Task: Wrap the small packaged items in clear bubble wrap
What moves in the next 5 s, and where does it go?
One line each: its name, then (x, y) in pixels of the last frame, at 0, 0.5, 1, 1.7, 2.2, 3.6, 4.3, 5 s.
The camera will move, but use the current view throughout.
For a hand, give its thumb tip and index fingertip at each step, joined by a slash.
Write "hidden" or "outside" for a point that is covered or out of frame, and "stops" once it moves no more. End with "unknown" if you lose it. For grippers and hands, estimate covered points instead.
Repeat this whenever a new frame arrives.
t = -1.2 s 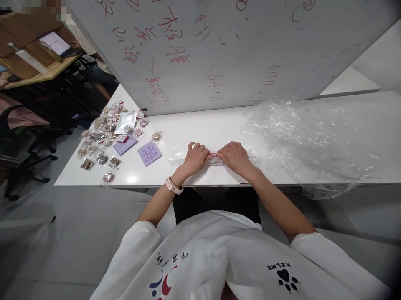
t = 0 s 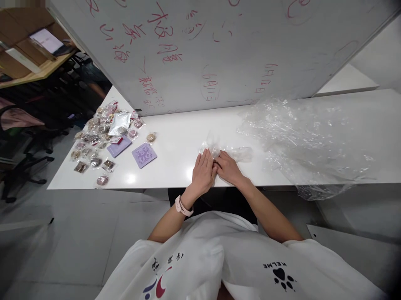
small red and white card packet: (215, 156) hidden hidden hidden (211, 159) (357, 70) (323, 94) (323, 94)
clear bubble wrap sheet: (222, 153) (227, 154) (227, 153) (209, 156) (211, 158) (358, 71) (328, 91) (328, 91)
left hand: (216, 166)/(214, 152) (218, 169)/(219, 153) (217, 168)/(221, 156) (207, 166)/(208, 158) (202, 161)/(211, 155) (242, 142)/(246, 141) (241, 141)/(245, 142) (255, 145)/(250, 135)
right hand: (215, 162)/(208, 161) (251, 154)/(259, 144) (240, 168)/(238, 161) (217, 162)/(209, 158) (215, 163)/(210, 155) (368, 70)/(369, 70) (363, 60)/(358, 64) (380, 74)/(341, 79)

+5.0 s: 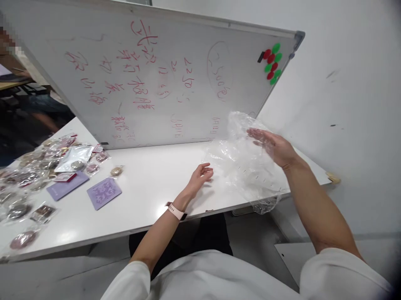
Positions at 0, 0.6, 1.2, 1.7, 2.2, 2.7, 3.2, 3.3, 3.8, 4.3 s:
clear bubble wrap sheet: (237, 150) (181, 181) (170, 193) (174, 190) (178, 188) stops
purple patterned flat packet: (104, 193) (104, 193) (104, 193) (104, 193) (104, 193) (101, 191) (74, 178) (79, 175) (112, 175) (104, 172)
plain purple flat packet: (67, 185) (67, 185) (67, 185) (67, 185) (67, 185) (67, 185) (81, 181) (87, 179) (112, 182) (105, 175)
left hand: (214, 170)/(211, 163) (126, 171)/(150, 171) (130, 200)/(123, 187) (173, 210)/(164, 188) (167, 187)/(163, 178) (103, 195)/(101, 178) (81, 178)/(69, 172) (91, 179)/(76, 174) (116, 185)/(106, 167) (100, 183)/(94, 180)
right hand: (261, 130)/(249, 131) (179, 216)/(165, 218) (203, 180)/(200, 170) (181, 208)/(172, 193) (184, 180)/(181, 173) (169, 190)/(167, 180) stops

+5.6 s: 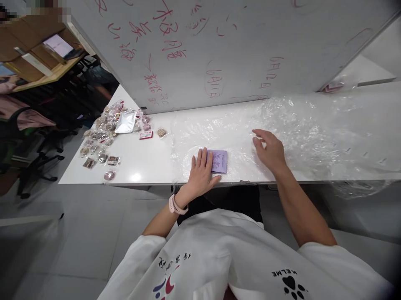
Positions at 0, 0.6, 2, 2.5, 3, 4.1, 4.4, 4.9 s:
clear bubble wrap sheet: (214, 153) (215, 154) (211, 144) (205, 146) (199, 142) (192, 143) (201, 141) (208, 142)
purple patterned flat packet: (215, 161) (213, 161) (208, 150) (205, 150) (208, 144) (204, 142) (206, 143) (210, 145)
left hand: (219, 175)/(214, 154) (193, 192)/(193, 197) (198, 148)/(197, 141) (175, 154)/(179, 149) (210, 153)/(208, 137) (176, 157)/(170, 153) (192, 140)/(192, 134) (205, 149)/(209, 141)
right hand: (256, 139)/(252, 134) (250, 188)/(244, 192) (219, 143)/(217, 140) (212, 154)/(208, 147) (210, 133)/(214, 136) (207, 146)/(201, 141) (207, 147)/(201, 143) (212, 152)/(210, 142)

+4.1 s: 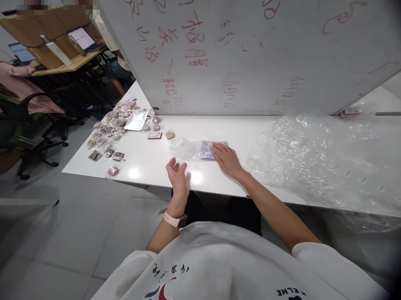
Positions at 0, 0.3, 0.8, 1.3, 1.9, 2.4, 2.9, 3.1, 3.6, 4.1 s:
clear bubble wrap sheet: (200, 149) (210, 149) (217, 151) (215, 138) (234, 140) outside (375, 94) (371, 98) stops
purple patterned flat packet: (213, 150) (215, 151) (219, 153) (215, 139) (234, 141) outside (375, 94) (370, 98) stops
clear bubble wrap sheet: hidden hidden hidden hidden hidden hidden hidden hidden (274, 159) (222, 164)
left hand: (184, 161)/(177, 157) (202, 146)/(202, 140) (213, 157)/(218, 149) (216, 134)/(211, 136) (225, 135)/(223, 146) (228, 141)/(229, 138) (230, 140)/(230, 139) (229, 140)/(231, 140) (250, 156)/(248, 145) (171, 156)/(172, 148)
right hand: (216, 155)/(209, 148) (215, 155)/(209, 151) (220, 161)/(219, 151) (227, 148)/(227, 140) (233, 145)/(231, 139) outside (373, 96)/(396, 87) (382, 88)/outside (285, 172)/(296, 154) (279, 174)/(279, 175)

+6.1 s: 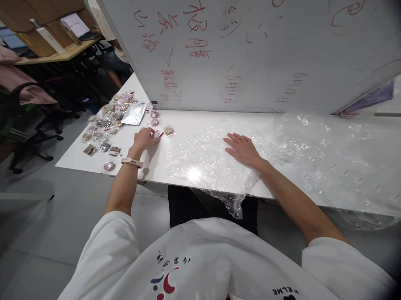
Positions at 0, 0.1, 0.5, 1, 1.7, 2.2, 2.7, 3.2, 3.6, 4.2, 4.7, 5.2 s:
clear bubble wrap sheet: (213, 163) (212, 163) (212, 162) (212, 161) (212, 160) (212, 159) (217, 160) (226, 160) (224, 159) (222, 157) (222, 162) (223, 165)
round tan item in clear packet: (169, 131) (169, 131) (169, 131) (169, 131) (169, 131) (174, 135) (198, 150) (235, 173) (234, 173) hidden hidden hidden
round pink item in clear packet: (155, 122) (155, 122) (156, 124) hidden hidden (176, 133) (201, 147) (243, 171) (241, 171) (234, 170) (232, 180) (228, 174)
left hand: (159, 140)/(155, 135) (161, 137)/(155, 135) (158, 124)/(152, 122) (169, 116)/(168, 108) (174, 117)/(174, 113) (175, 142)/(177, 134) (225, 168)/(234, 160) (216, 200)/(220, 165) (238, 203)/(231, 174) (239, 198)/(237, 163) (214, 181)/(216, 180) (216, 177)/(221, 167)

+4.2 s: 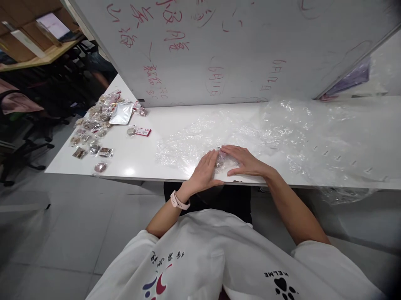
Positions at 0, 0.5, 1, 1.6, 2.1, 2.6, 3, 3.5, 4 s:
clear bubble wrap sheet: (210, 148) (210, 154) (211, 156) (210, 147) (216, 143) (236, 145) (215, 146) (215, 143) (214, 138)
round pink item in clear packet: (221, 159) (220, 169) (216, 164) (218, 145) hidden hidden hidden hidden hidden
left hand: (227, 185)/(222, 152) (203, 171)/(205, 171) (205, 168)/(209, 158) (202, 160)/(204, 156) (213, 141)/(215, 132) (224, 154)/(230, 149) (218, 164)/(225, 157) (216, 142)/(213, 141) (212, 129)/(212, 134)
right hand: (225, 174)/(219, 150) (234, 165)/(226, 167) (225, 164)/(221, 153) (225, 138)/(226, 144) (219, 151)/(213, 147) (256, 167)/(254, 162) (216, 165)/(211, 147) (216, 143)/(215, 141) (215, 132)/(211, 130)

